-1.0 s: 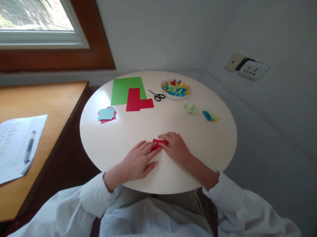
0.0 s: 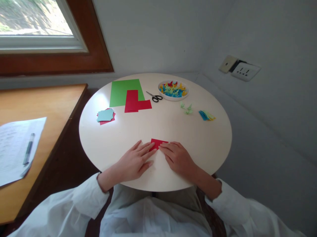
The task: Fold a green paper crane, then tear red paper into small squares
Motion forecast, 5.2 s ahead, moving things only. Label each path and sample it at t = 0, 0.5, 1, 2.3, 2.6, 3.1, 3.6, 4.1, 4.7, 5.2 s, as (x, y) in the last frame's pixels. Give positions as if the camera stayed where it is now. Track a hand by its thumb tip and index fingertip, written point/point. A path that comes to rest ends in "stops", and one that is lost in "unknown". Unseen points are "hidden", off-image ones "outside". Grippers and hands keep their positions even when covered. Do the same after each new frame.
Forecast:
small folded red paper: (158, 144) (156, 145) (156, 144) (155, 144) (155, 145) (160, 121) (162, 115) (161, 114) (158, 113) (159, 119)
left hand: (151, 164)/(159, 150) (144, 166)/(153, 155) (145, 166)/(152, 155) (145, 166)/(152, 155) (145, 166)/(152, 155) (156, 122)/(157, 118) (159, 115)/(160, 113) (158, 116)/(161, 112) (157, 116)/(159, 115) (157, 118)/(159, 119)
right hand: (165, 153)/(157, 149) (160, 158)/(155, 152) (159, 146)/(157, 135) (158, 143)/(153, 141) (159, 144)/(153, 140) (162, 123)/(160, 122) (163, 116)/(162, 113) (161, 117)/(163, 113) (161, 115)/(162, 113) (164, 116)/(163, 112)

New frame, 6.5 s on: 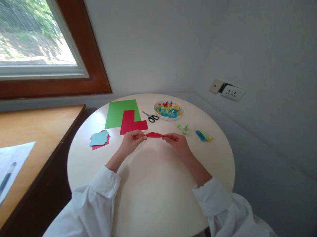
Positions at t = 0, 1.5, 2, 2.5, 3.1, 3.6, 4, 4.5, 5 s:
small folded red paper: (155, 135) (158, 141) stops
left hand: (147, 137)/(145, 140) (154, 142)/(153, 142) (156, 145)/(153, 146) (155, 142)/(155, 141) (155, 144)/(157, 142) stops
right hand: (163, 138)/(163, 137) (158, 142)/(162, 137) (156, 144)/(160, 136) (156, 141)/(155, 141) (156, 141)/(156, 143) (156, 143)/(156, 145) (156, 145)/(154, 142) (157, 144)/(154, 141) (158, 142)/(157, 144)

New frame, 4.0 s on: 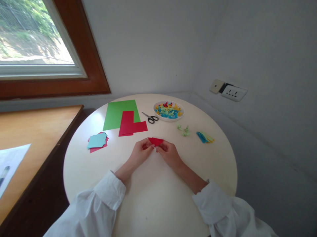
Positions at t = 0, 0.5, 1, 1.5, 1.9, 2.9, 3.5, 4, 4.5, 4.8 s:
right hand: (156, 147)/(153, 145) (157, 146)/(154, 143) (158, 145)/(157, 146) (163, 138)/(161, 141) (159, 142)/(160, 144) (158, 141)/(160, 144) (158, 142)/(161, 143) (158, 144)/(158, 141) (157, 145)/(157, 145) (157, 145)/(157, 146)

